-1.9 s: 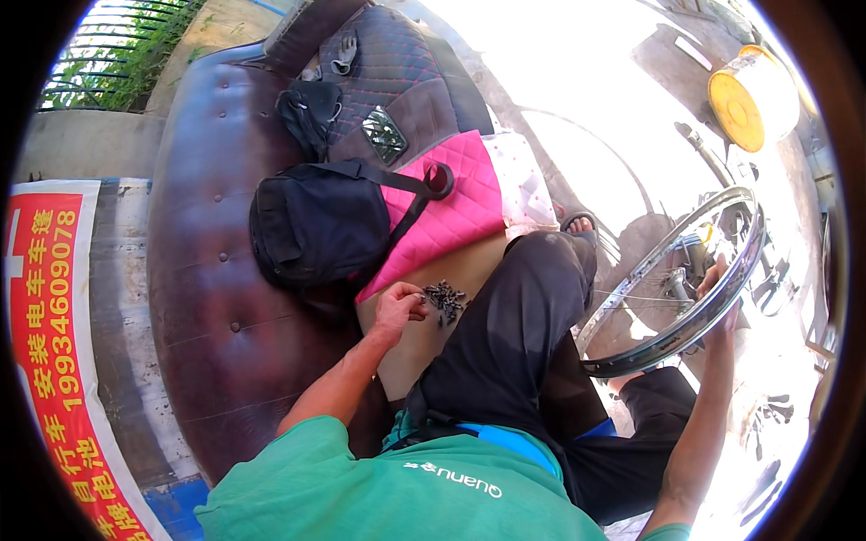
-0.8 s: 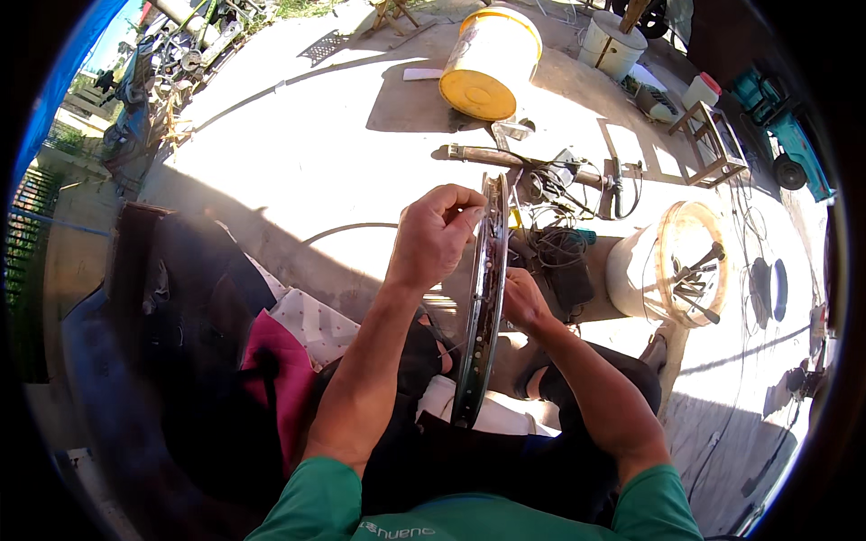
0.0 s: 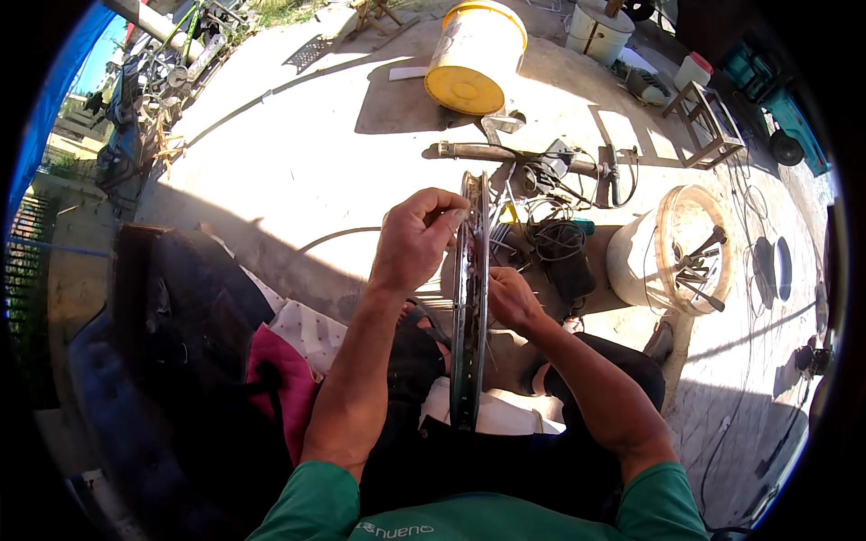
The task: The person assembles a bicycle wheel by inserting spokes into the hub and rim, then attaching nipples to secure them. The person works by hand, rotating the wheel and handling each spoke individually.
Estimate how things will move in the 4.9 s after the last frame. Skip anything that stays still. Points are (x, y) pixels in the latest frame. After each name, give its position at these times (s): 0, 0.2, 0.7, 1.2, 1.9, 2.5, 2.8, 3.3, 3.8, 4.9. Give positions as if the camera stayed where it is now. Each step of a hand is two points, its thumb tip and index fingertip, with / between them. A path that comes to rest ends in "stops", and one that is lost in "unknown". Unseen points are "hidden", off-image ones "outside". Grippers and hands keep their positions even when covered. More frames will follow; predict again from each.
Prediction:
chrome bicycle wheel with hub and spokes: (470, 298) (469, 297) (470, 297) (470, 297) (469, 297) (473, 296) (471, 279) (456, 266) (442, 273) (431, 273)
left hand: (458, 212)/(464, 208) (461, 217)/(466, 214) (475, 224)/(475, 207) (467, 229)/(469, 213) (466, 226)/(459, 222) (469, 232)/(481, 245) (458, 233)/(474, 240) (434, 242)/(461, 242) (400, 243)/(442, 245) (369, 240)/(422, 239)
right hand: (475, 267)/(486, 299) (474, 267)/(486, 299) (477, 268)/(488, 301) (477, 269)/(487, 301) (475, 267)/(483, 298) (466, 270)/(465, 291) (488, 260)/(479, 255) (489, 274)/(489, 269) (482, 282)/(486, 276) (487, 286)/(491, 279)

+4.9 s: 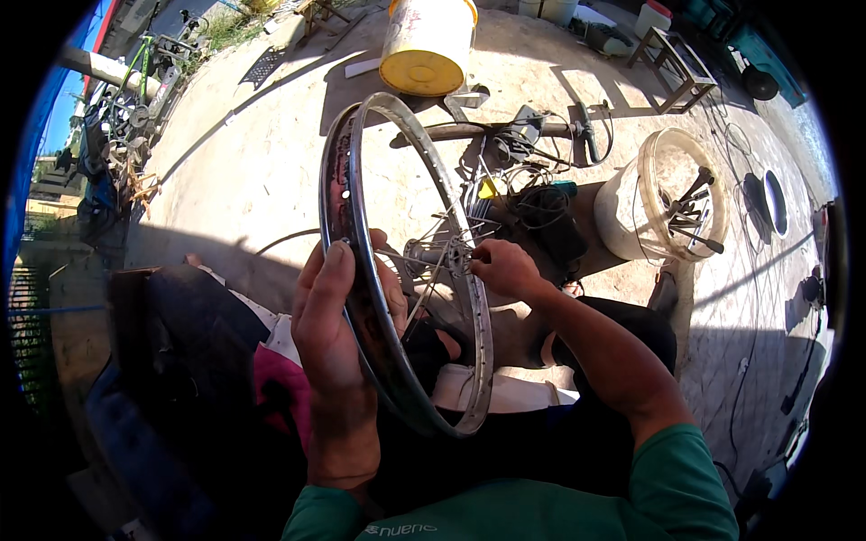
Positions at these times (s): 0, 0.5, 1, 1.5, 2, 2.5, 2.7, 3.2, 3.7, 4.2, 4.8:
chrome bicycle wheel with hub and spokes: (410, 262) (413, 263) (423, 270) (495, 265) (487, 280) (495, 285) (497, 287) (498, 282) (498, 275) (489, 280) (486, 280)
left hand: (326, 241)/(383, 230) (340, 251)/(397, 240) (387, 265)/(420, 255) (543, 357)/(529, 327) (568, 374)/(535, 356) (567, 376)/(547, 352) (564, 372)/(544, 352) (558, 358)/(537, 345) (554, 345)/(541, 335) (488, 263)/(508, 284) (463, 245)/(490, 255)
right hand: (474, 266)/(478, 257) (480, 242)/(482, 250) (486, 216)/(478, 222) (505, 247)/(499, 267) (503, 254)/(498, 270) (495, 276)/(496, 286) (496, 292)/(504, 297) (503, 259)/(514, 263) (530, 204)/(511, 216) (508, 203)/(488, 212) (501, 220)/(491, 212)

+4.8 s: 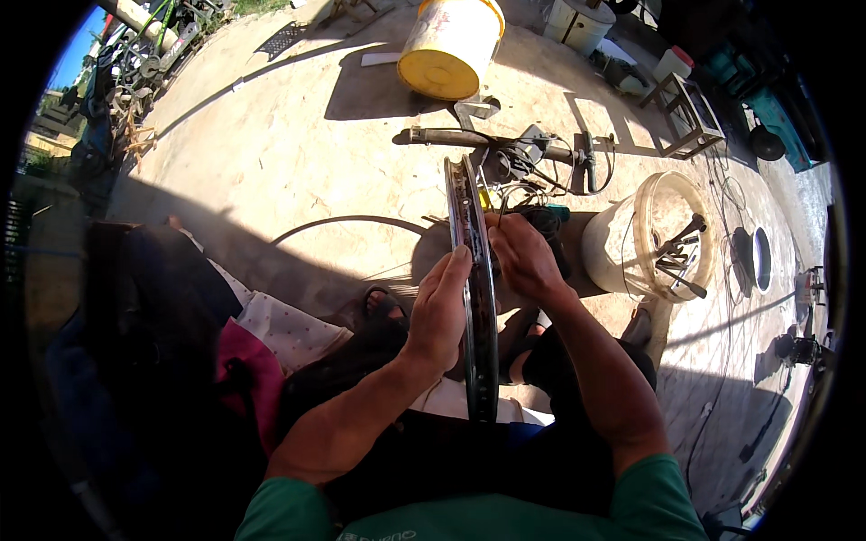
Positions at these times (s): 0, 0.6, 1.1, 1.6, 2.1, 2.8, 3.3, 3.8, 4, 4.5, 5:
chrome bicycle wheel with hub and spokes: (475, 287) (479, 291) (479, 286) (481, 286) (483, 286) (490, 290) (484, 291) (487, 274) stops
left hand: (460, 248)/(485, 263) (471, 249)/(490, 265) (482, 256)/(492, 269) (484, 259)/(493, 269) (487, 265)/(496, 266) (506, 281)/(507, 290) (485, 260)/(484, 262) (499, 287)/(490, 297) (502, 288)/(491, 298) stops
right hand: (498, 230)/(488, 221) (489, 228)/(487, 219) (486, 224)/(475, 226) (494, 222)/(482, 223) (481, 234)/(490, 241) (496, 236)/(476, 247) (488, 230)/(472, 253) (493, 225)/(491, 244) (488, 235)/(486, 248) (488, 242)/(486, 249) (485, 243)/(484, 253)

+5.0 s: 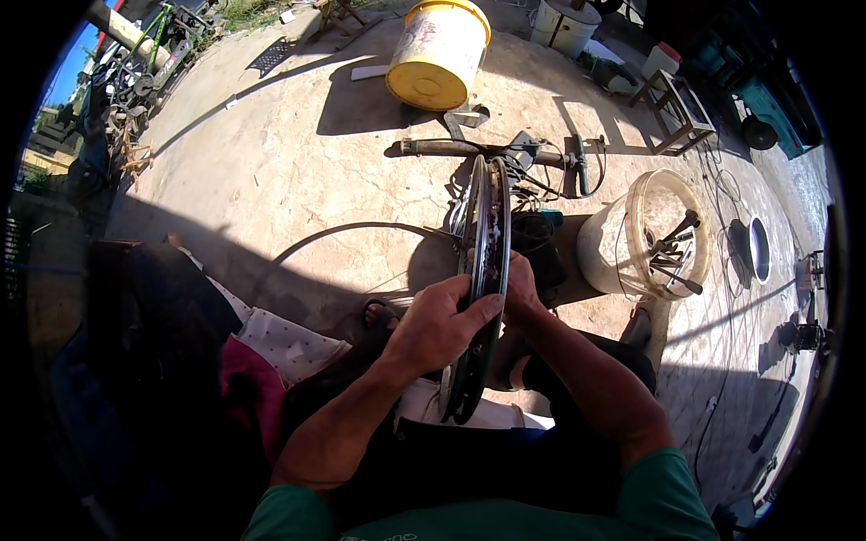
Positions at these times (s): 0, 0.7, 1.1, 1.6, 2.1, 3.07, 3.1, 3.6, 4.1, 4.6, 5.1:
right hand: (476, 254)/(476, 264) (482, 252)/(473, 256) (508, 243)/(484, 251) (490, 238)/(478, 256) (487, 233)/(481, 253) (490, 233)/(480, 246) (491, 232)/(481, 246) (498, 215)/(474, 239) (491, 222)/(478, 247) (500, 226)/(482, 241) (505, 224)/(485, 231)

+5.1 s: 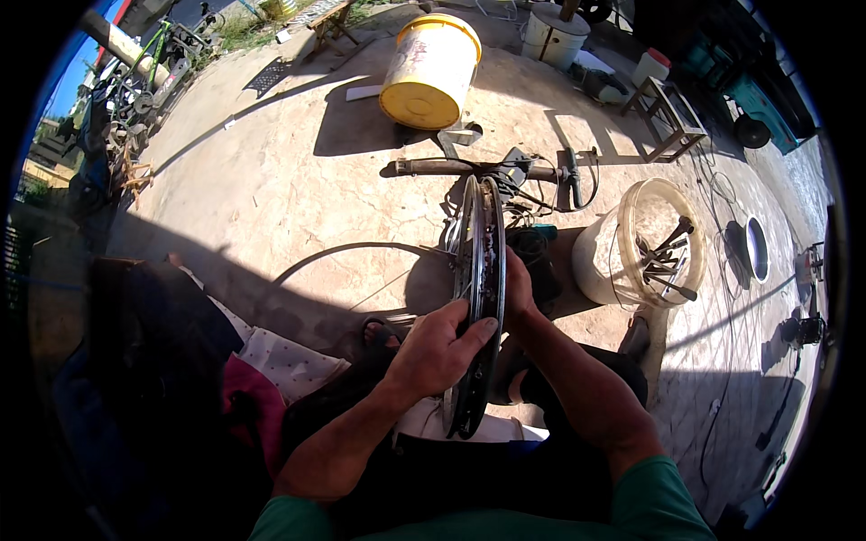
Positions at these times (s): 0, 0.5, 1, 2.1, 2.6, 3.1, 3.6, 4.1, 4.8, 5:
chrome bicycle wheel with hub and spokes: (476, 306) (467, 312) (466, 318) (466, 323) (469, 320) (459, 327) (471, 318) stops
small metal spoke nipples: hidden hidden hidden (314, 488) (322, 494) (323, 495) (220, 439) (441, 274) (458, 298) (458, 279)
left hand: (491, 325)/(477, 332) (263, 373)/(266, 366) (317, 476)/(309, 472) (312, 488)/(310, 485) (321, 494)/(319, 495) (322, 497)/(321, 499) (204, 440)/(216, 435) (427, 268)/(430, 265) (451, 304)/(457, 292) (450, 284)/(454, 277)
right hand: (493, 243)/(474, 251) (506, 243)/(492, 258) (513, 242)/(497, 259) (507, 243)/(502, 255) (510, 243)/(504, 251) (490, 254)/(480, 267) (500, 249)/(475, 260) (488, 255)/(469, 269) (482, 252)/(461, 269) (483, 253)/(459, 267)

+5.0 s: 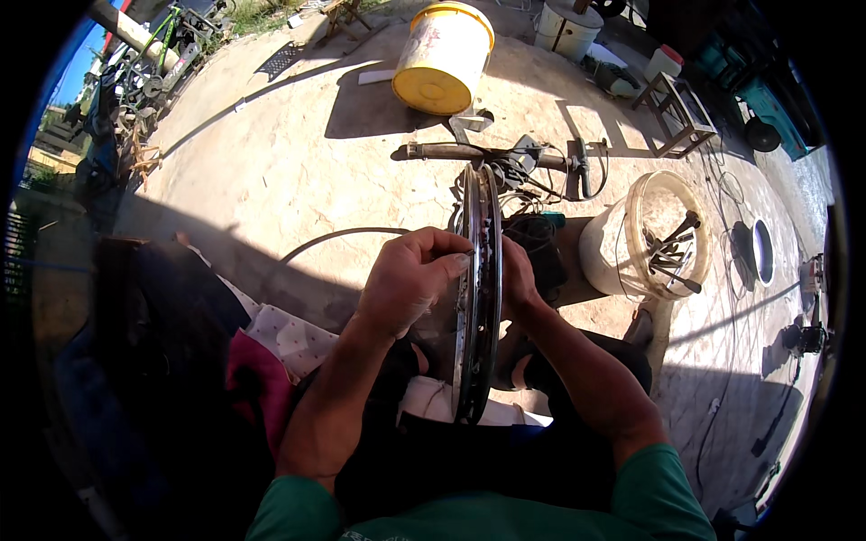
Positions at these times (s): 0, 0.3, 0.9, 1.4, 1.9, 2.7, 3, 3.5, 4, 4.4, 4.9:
small metal spoke nipples: (471, 254) (466, 222) (460, 226) (462, 232) (467, 227) (469, 231) (468, 231) hidden hidden hidden hidden
left hand: (463, 259)/(467, 252) (460, 223)/(460, 221) (451, 225)/(453, 218) (456, 230)/(456, 226) (461, 237)/(459, 231) (467, 232)/(463, 224) (468, 233)/(464, 223) (382, 197)/(399, 208) (422, 243)/(437, 227) (440, 261)/(460, 254) (447, 264)/(459, 250)
right hand: (495, 232)/(471, 245) (485, 236)/(465, 253) (468, 243)/(462, 269) (469, 241)/(460, 267) (474, 241)/(462, 267) (475, 239)/(466, 266) (475, 239)/(465, 265) (479, 236)/(466, 257) (487, 232)/(465, 248) stops

